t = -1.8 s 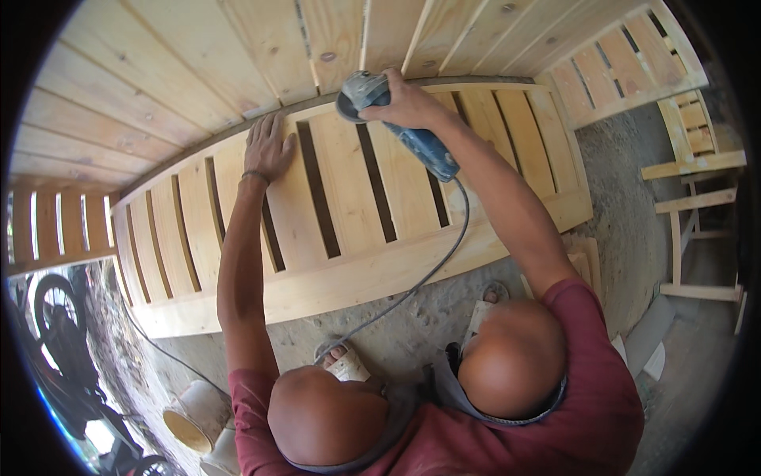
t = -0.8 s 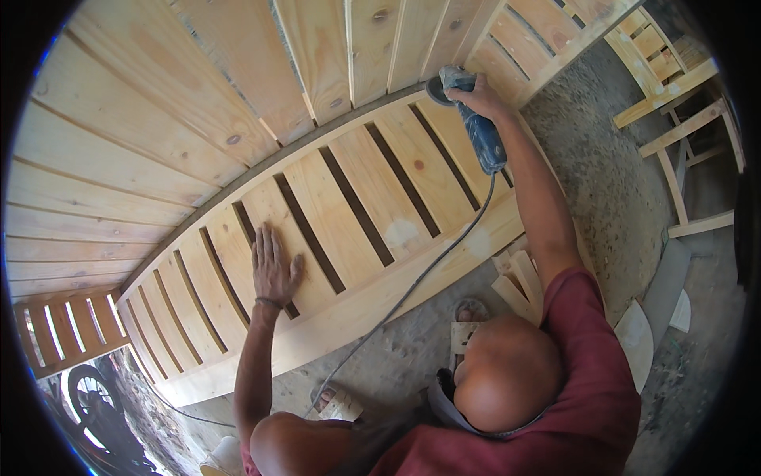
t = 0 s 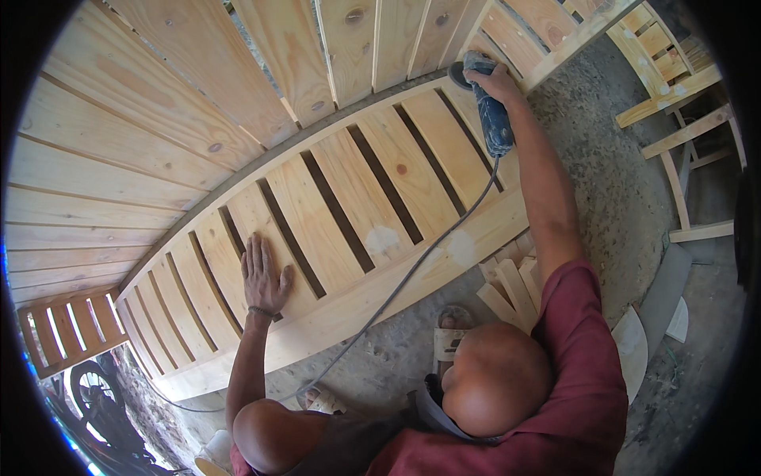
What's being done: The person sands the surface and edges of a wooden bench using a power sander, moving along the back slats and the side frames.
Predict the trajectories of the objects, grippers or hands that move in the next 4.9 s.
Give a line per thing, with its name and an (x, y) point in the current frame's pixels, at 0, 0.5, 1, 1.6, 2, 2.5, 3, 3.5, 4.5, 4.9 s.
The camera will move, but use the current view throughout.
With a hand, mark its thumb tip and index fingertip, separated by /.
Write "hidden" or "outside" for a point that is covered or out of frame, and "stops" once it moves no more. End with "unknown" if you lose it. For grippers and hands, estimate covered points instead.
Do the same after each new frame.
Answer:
blue corded power sander: (487, 100) (490, 108) (443, 123) (388, 187) (410, 250) (423, 200) (395, 157) (415, 260) (396, 157) (400, 191)
right hand: (464, 73)/(503, 68) (465, 81)/(499, 77) (412, 105)/(449, 76) (362, 195)/(376, 144) (410, 268)/(401, 215) (405, 211)/(413, 159) (361, 161)/(381, 111) (418, 278)/(404, 226) (365, 142)/(404, 106) (374, 164)/(426, 145)

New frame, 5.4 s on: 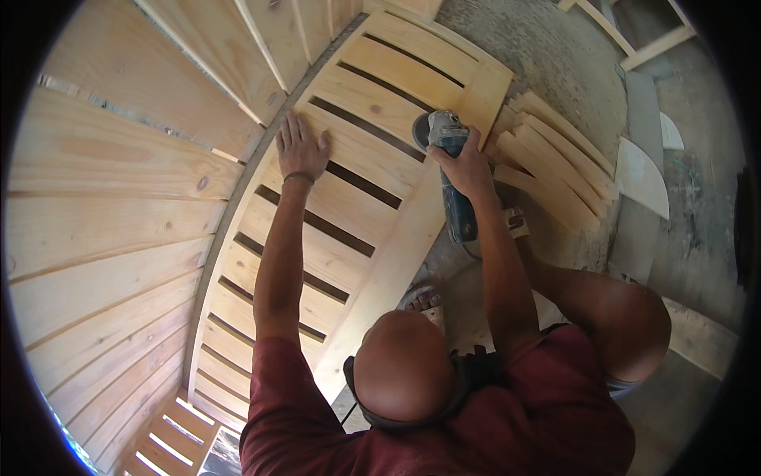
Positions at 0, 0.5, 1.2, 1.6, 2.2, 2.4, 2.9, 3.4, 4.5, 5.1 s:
blue corded power sander: (451, 170) (472, 193) (489, 196) (499, 173) (519, 179) (586, 196) (624, 221) (496, 200) (496, 134) (504, 93)
left hand: (325, 134)/(297, 114) (327, 137)/(302, 111) (367, 142)/(343, 112) (380, 149)/(362, 118) (460, 239)/(460, 208) (505, 181)/(494, 144) (559, 157)/(543, 128) (368, 182)/(344, 161) (409, 222)/(382, 190) (422, 190)/(397, 157)
right hand: (432, 149)/(472, 128) (457, 189)/(488, 158) (474, 197)/(501, 165) (482, 165)/(510, 142) (524, 159)/(543, 142) (608, 178)/(597, 166) (639, 215)/(633, 201) (485, 207)/(510, 162) (479, 119)/(500, 95) (488, 62)/(515, 58)

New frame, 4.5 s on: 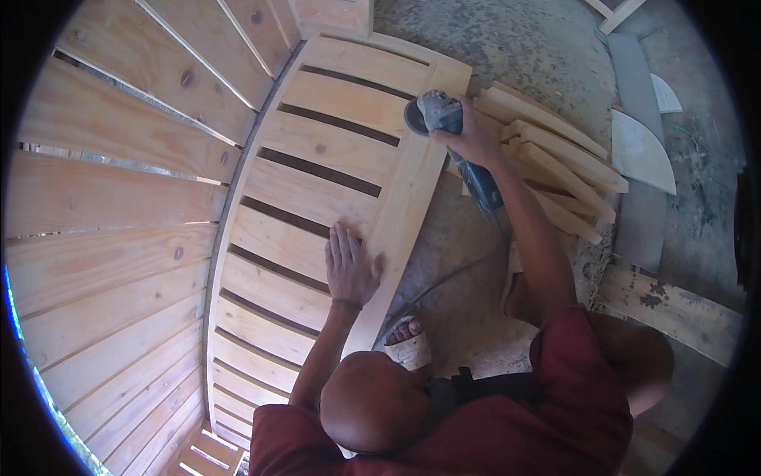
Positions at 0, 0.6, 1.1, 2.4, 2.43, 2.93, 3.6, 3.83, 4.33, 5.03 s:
blue corded power sander: (458, 145) (465, 94) (477, 101) (408, 66) (406, 66) (406, 71) (476, 105) (483, 117) (482, 157) (441, 250)
left hand: (379, 255)/(346, 229) (388, 221)/(357, 191) (308, 165)/(275, 152) stops
right hand: (435, 134)/(457, 99) (439, 63)/(472, 50) (458, 67)/(494, 65) (384, 36)/(425, 28) (383, 36)/(425, 28) (382, 45)/(425, 35) (461, 74)/(497, 76) (466, 91)/(500, 86) (464, 146)/(492, 119) (427, 264)/(441, 210)

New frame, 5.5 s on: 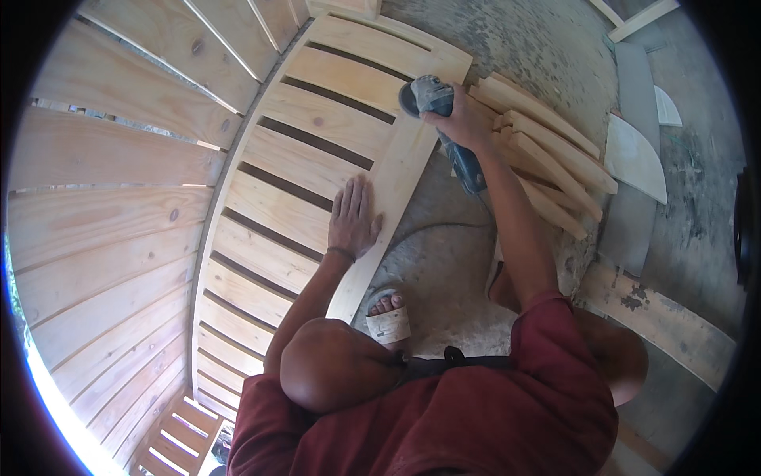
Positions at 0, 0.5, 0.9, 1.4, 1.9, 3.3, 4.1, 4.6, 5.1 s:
blue corded power sander: (446, 129) (424, 147) (422, 141) (348, 99) (320, 83) (358, 95) (356, 63) (436, 90) (353, 53)
left hand: (380, 216)/(363, 183) (363, 192)/(332, 166) (303, 149)/(269, 138) (303, 166)/(272, 151) (306, 168)/(275, 153) stops
right hand: (424, 116)/(452, 83) (407, 146)/(432, 105) (401, 128)/(436, 97) (321, 91)/(356, 57) (296, 78)/(330, 43) (336, 84)/(373, 60) (337, 50)/(376, 32) (424, 65)/(467, 58) (327, 38)/(368, 15)

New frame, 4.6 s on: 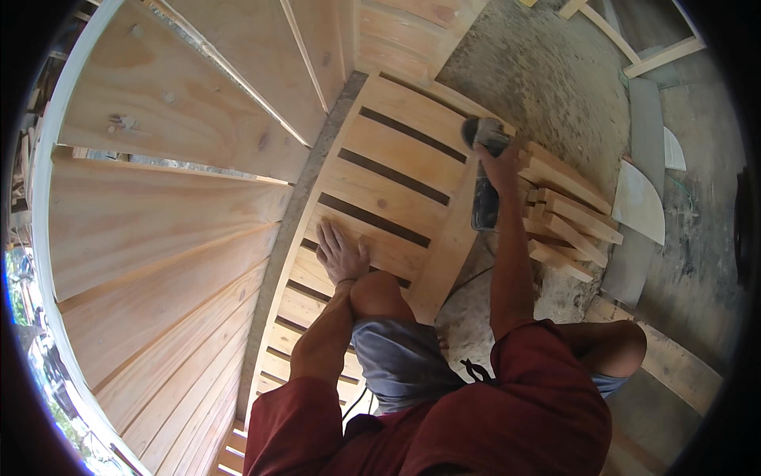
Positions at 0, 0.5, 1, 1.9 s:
blue corded power sander: (485, 167) (410, 125) (423, 127) (491, 166)
right hand: (477, 144)/(512, 132) (386, 108)/(422, 80) (401, 110)/(435, 84) (478, 145)/(512, 134)

